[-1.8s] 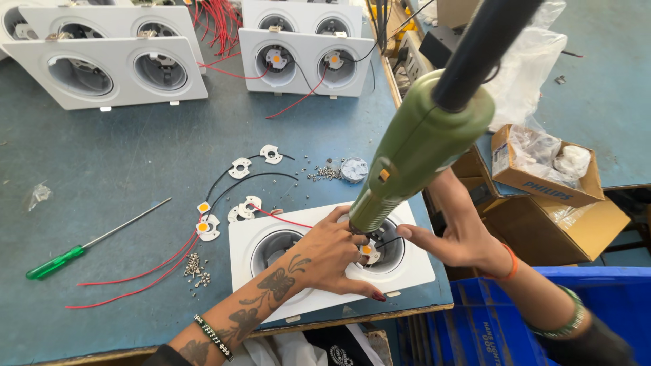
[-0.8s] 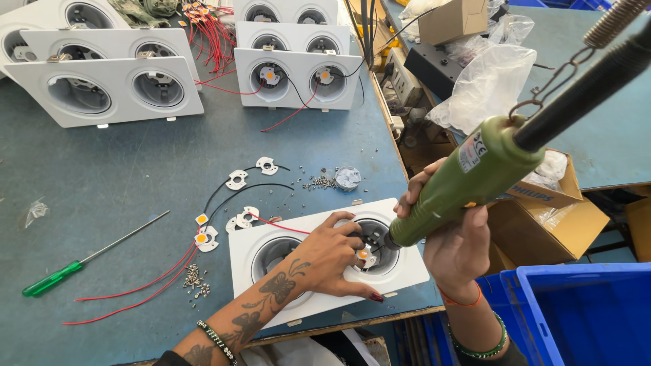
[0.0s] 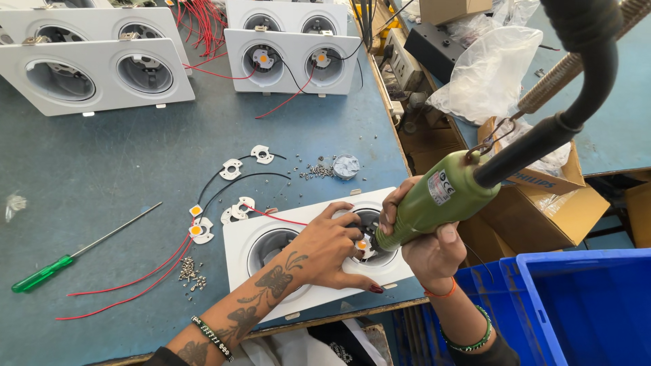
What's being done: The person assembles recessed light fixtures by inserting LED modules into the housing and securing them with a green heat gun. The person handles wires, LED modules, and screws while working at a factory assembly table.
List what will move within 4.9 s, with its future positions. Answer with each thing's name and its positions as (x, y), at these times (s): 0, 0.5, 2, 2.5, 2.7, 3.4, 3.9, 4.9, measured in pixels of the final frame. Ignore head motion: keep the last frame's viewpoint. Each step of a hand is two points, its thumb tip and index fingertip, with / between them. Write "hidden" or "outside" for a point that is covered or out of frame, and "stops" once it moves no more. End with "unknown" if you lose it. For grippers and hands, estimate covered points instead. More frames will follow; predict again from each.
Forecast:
green electric screwdriver: (435, 201) (427, 205) (485, 133) (382, 110) (341, 119) stops
left hand: (374, 295)/(351, 257) (375, 296)/(354, 256) (358, 304)/(345, 241) (352, 265)/(336, 217) (337, 253)/(320, 225) (302, 245)/(275, 244) stops
right hand: (446, 227)/(402, 195) (437, 229)/(397, 199) (425, 175)/(492, 131) (379, 162)/(415, 109) (370, 207)/(376, 171) (351, 239)/(361, 189) (348, 240)/(356, 187) (352, 241)/(352, 187)

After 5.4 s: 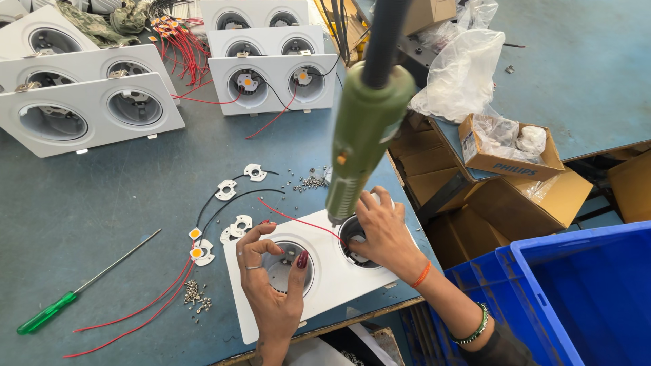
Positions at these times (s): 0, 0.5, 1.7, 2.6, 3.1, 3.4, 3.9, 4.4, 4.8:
green electric screwdriver: (363, 137) (363, 137) (363, 137) (440, 119) (457, 104) (449, 124) (418, 166) (412, 166) (387, 176)
white twin light housing: (321, 260) (319, 260) (327, 261) (338, 274) (330, 268) stops
wired LED module in white holder: (357, 247) (356, 245) (365, 259) (365, 259) (365, 259) (365, 259) (365, 259) (365, 259) hidden
left hand: (303, 255)/(281, 255) (302, 254)/(281, 256) (310, 254)/(291, 251) (345, 278)/(322, 245) (343, 278)/(318, 243) (282, 296)/(273, 272) (204, 298)/(200, 294) (198, 297)/(197, 295) (258, 333)/(244, 337)
right hand: (354, 245)/(349, 200) (347, 246)/(345, 194) (363, 239)/(372, 176) (421, 165)/(441, 110) (452, 164)/(445, 96) (471, 171)/(453, 114) (453, 226)/(389, 160) (431, 270)/(349, 173) (377, 289)/(293, 218)

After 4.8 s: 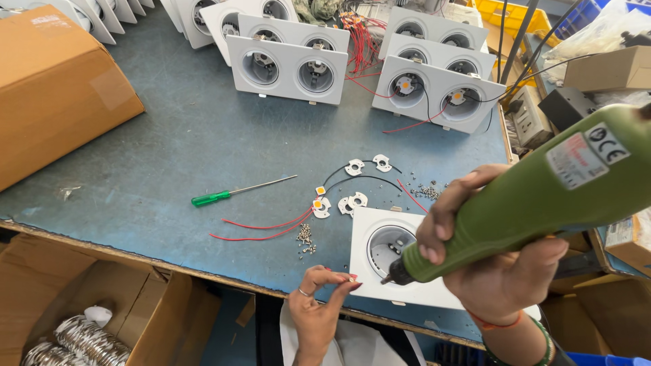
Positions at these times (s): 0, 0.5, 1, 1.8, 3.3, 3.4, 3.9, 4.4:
green electric screwdriver: (529, 201) (521, 220) (522, 223) (581, 213) (598, 208) stops
small metal screw: (355, 281) (368, 286) (373, 288) (413, 262) (424, 262) stops
left hand: (352, 280)/(341, 277) (365, 292)/(350, 281) (369, 290)/(358, 285) (390, 288)/(368, 263) (426, 270)/(420, 263) stops
right hand: (573, 249)/(471, 186) (565, 271)/(460, 205) (565, 273)/(464, 212) (645, 260)/(525, 195) outside/(544, 197) outside/(544, 199) outside/(540, 199) (645, 251)/(537, 197)

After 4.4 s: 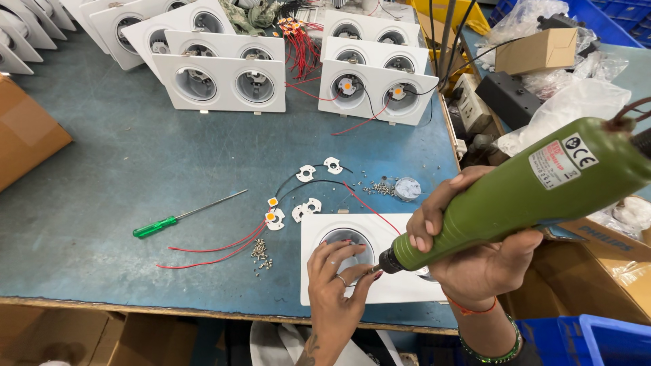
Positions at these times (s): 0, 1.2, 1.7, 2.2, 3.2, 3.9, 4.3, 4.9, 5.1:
green electric screwdriver: (509, 197) (536, 186) (493, 200) (486, 200) (475, 202) (451, 210) (489, 206) (483, 206) (519, 190)
left hand: (376, 275)/(372, 269) (384, 289)/(363, 260) (395, 309)/(366, 254) (388, 312)/(367, 258) (385, 315)/(364, 276) (386, 314)/(366, 277) (384, 315)/(365, 279) (384, 315)/(365, 277) (385, 321)/(366, 276)
right hand: (547, 240)/(459, 194) (564, 217)/(492, 183) (502, 220)/(470, 189) (492, 222)/(463, 192) (480, 224)/(448, 199) (450, 231)/(429, 204) (505, 230)/(462, 201) (500, 229)/(456, 202) (536, 215)/(485, 187)

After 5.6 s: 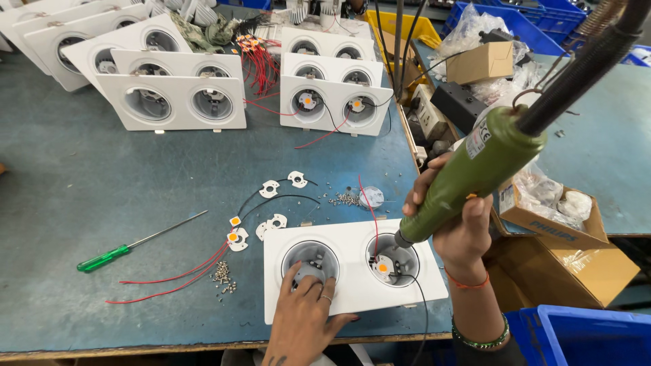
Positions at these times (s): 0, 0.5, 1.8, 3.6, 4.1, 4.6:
green electric screwdriver: (470, 175) (462, 169) (442, 188) (429, 197) stops
white twin light housing: (352, 267) (349, 281) stops
LED chip with red and black wires: (233, 237) (233, 237) (233, 237) hidden (206, 308) (248, 314)
white round LED holder: (297, 179) (297, 179) (297, 179) (331, 152) (307, 220) (274, 315)
left hand: (353, 321)/(329, 284) (346, 318)/(325, 278) (227, 253)/(225, 248) unknown
right hand: (480, 206)/(436, 166) (462, 193)/(435, 157) (424, 228)/(428, 168) (339, 153)/(338, 142) (378, 261)/(378, 241) (289, 315)/(286, 297)

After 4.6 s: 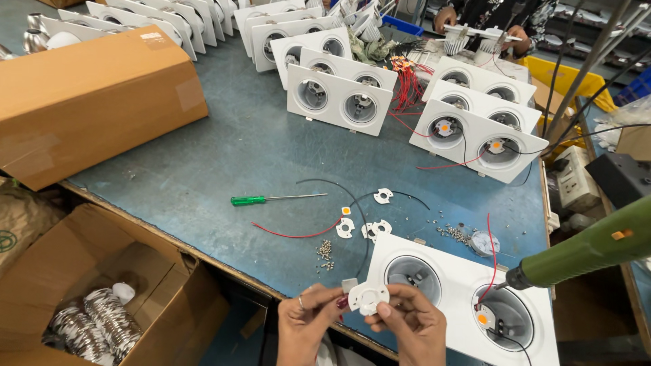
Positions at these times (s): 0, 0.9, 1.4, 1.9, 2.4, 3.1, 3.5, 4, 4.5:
LED chip with red and black wires: (349, 286) (351, 301) (351, 306) (356, 313) (360, 312) (365, 313) (366, 309) (366, 311) (361, 313)
white round LED holder: (368, 298) (350, 297) (350, 304) (355, 311) (360, 311) (366, 312) (369, 307) (370, 311) (361, 313)
left hand: (343, 303)/(346, 290) (344, 309)/(346, 302) (341, 316)/(343, 306) (343, 317)/(347, 309) (348, 316)/(352, 306) (356, 319)/(359, 306) (356, 316)/(359, 303) (357, 324)/(359, 305) (347, 323)/(352, 314)
right hand: (382, 304)/(383, 288) (359, 325)/(357, 316) (366, 304)/(364, 289) (364, 316)/(364, 309) (369, 314)/(370, 308) (369, 314)/(367, 304) (371, 314)/(368, 306) (371, 316)/(370, 307) (366, 318)/(367, 309)

